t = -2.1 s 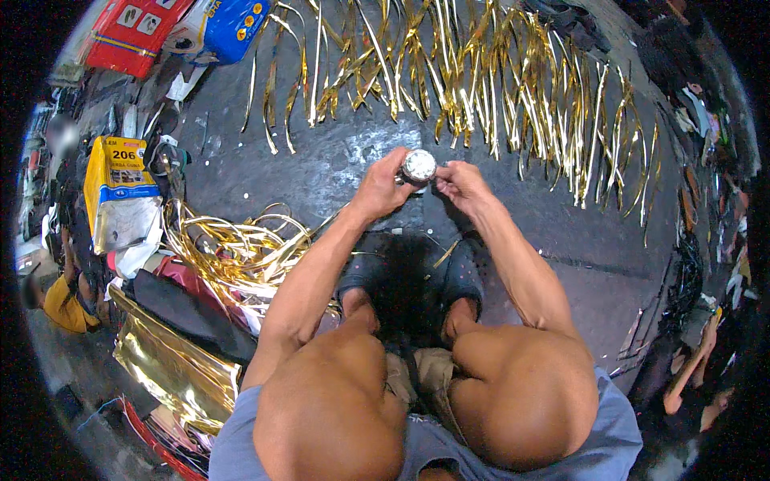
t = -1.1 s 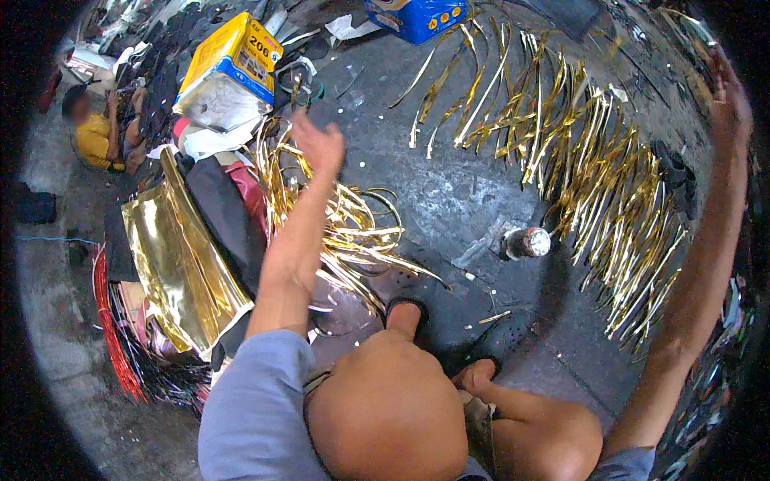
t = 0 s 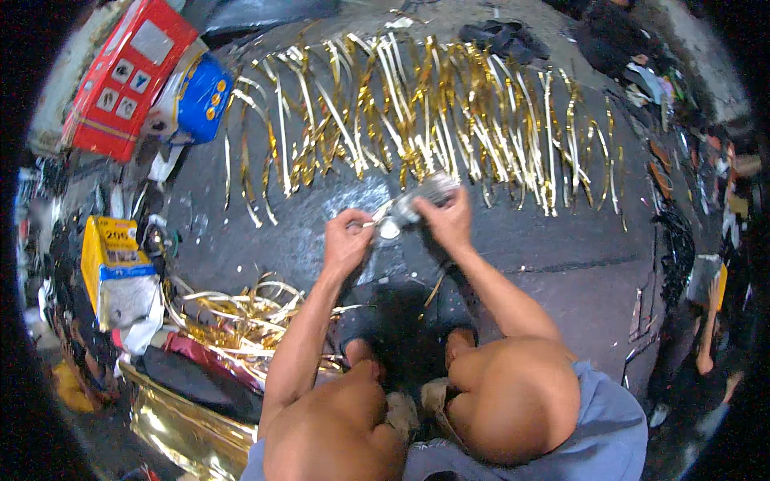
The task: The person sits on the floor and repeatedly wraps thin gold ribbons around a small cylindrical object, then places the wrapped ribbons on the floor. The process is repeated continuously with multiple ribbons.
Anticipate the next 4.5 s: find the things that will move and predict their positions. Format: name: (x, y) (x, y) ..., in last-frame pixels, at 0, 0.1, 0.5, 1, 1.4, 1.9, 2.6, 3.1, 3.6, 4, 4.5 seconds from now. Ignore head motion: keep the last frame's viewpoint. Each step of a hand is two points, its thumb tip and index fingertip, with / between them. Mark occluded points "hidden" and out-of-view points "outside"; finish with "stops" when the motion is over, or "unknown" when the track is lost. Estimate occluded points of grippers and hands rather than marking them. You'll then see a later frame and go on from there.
small cylindrical glue bottle: (427, 197) (436, 188) (422, 196) (395, 209) (382, 221) (386, 221) (378, 225) (378, 225) (391, 219) (396, 200) (439, 200)
thin gold ribbon: (371, 221) (375, 219) (358, 257) (313, 274) (307, 271) (416, 207) (556, 36) (590, 162) hidden hidden hidden
thin gold ribbon: hidden hidden hidden hidden hidden hidden hidden (180, 294) (350, 211) (349, 258) (280, 263)
left hand: (372, 227)/(370, 223) (371, 233)/(371, 218) (369, 250)/(377, 234) (370, 235)/(371, 233) (387, 241)/(378, 211) (387, 235)/(382, 210) (212, 261)/(183, 267) (190, 295)/(191, 295) (344, 233)/(345, 213) (358, 253)/(370, 225) (355, 248)/(365, 238)
right hand: (416, 201)/(439, 187) (427, 188)/(449, 178) (407, 211)/(429, 189) (387, 228)/(402, 197) (399, 232)/(401, 205) (451, 191)/(453, 177) (652, 57)/(655, 55) (599, 208)/(596, 207) (384, 236)/(392, 199) (381, 208)/(402, 186) (426, 205)/(450, 189)

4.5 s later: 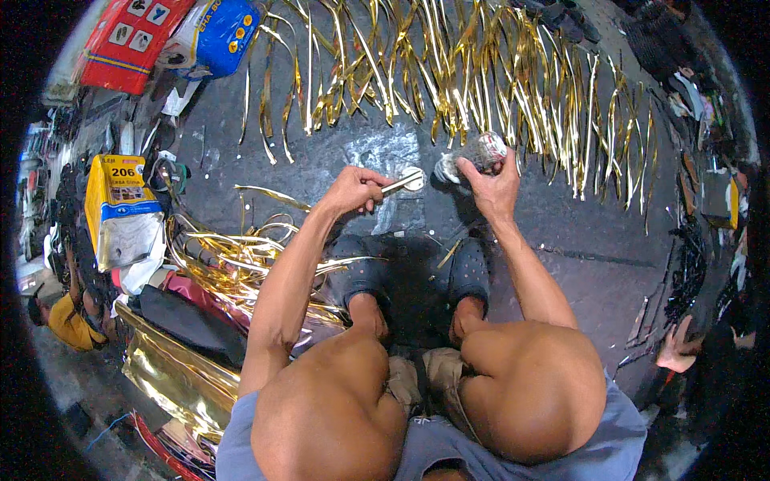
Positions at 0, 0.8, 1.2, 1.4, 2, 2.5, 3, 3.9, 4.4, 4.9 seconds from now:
small cylindrical glue bottle: (474, 159) (418, 168) (418, 173) (418, 171) (414, 175) (414, 175) (414, 175) (447, 160) (421, 168) (419, 173)
thin gold ribbon: (295, 202) (307, 198) (316, 195) (322, 195) (670, 45) (633, 64) hidden hidden hidden hidden
thin gold ribbon: hidden hidden hidden hidden hidden (212, 231) (170, 326) (359, 232) (391, 183) (345, 208)
left hand: (378, 196)/(389, 186) (397, 184)/(396, 163) (414, 190)/(412, 157) (408, 186)/(409, 154) (396, 192)/(388, 154) (222, 244)/(221, 243) (117, 273)/(115, 263) (378, 215)/(394, 192) (390, 186)/(390, 181) (417, 191)/(414, 158)
right hand: (461, 161)/(487, 150) (410, 188)/(429, 155) (431, 177)/(437, 163) (434, 167)/(441, 155) (704, 105)/(693, 74) (656, 109)/(657, 108) (505, 180)/(511, 167) (429, 174)/(455, 155) (414, 182)/(430, 148) (432, 177)/(436, 166)

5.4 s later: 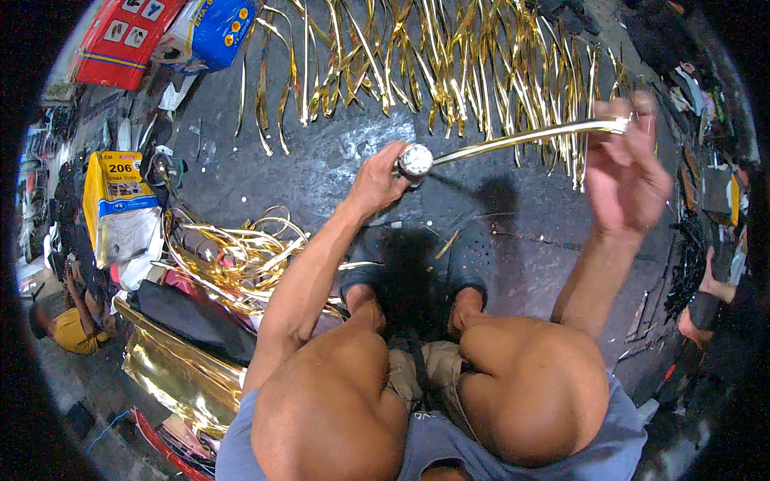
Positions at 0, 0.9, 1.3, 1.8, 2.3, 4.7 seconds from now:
small cylindrical glue bottle: (414, 162) (410, 166) (410, 166) (448, 134) (467, 153) (414, 172)
thin gold ribbon: (517, 139) outside hidden hidden hidden hidden
thin gold ribbon: (354, 265) (354, 265) (357, 269) (372, 171) (401, 182) hidden
left hand: (407, 177)/(408, 145) (360, 267)/(361, 254) (339, 279)/(336, 271) (364, 188)/(371, 174) (383, 196)/(393, 181) (203, 226)/(201, 241)
right hand: (620, 136)/(628, 95) (557, 19)/(559, 20) (461, 159)/(466, 150) (425, 140)/(456, 122) (448, 157)/(482, 141) outside

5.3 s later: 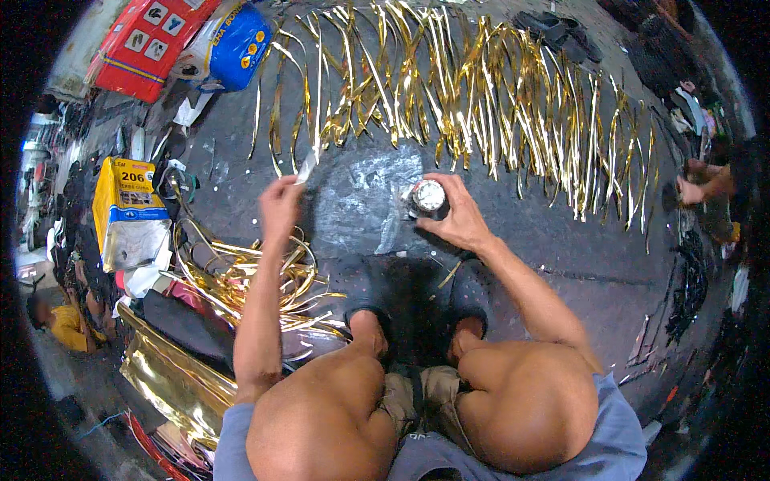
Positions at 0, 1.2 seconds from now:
small cylindrical glue bottle: (427, 198) (472, 173)
thin gold ribbon: (303, 174) (404, 203)
left hand: (299, 188)/(299, 180) (390, 213)/(391, 210)
right hand: (430, 219)/(433, 180) (460, 180)/(481, 165)

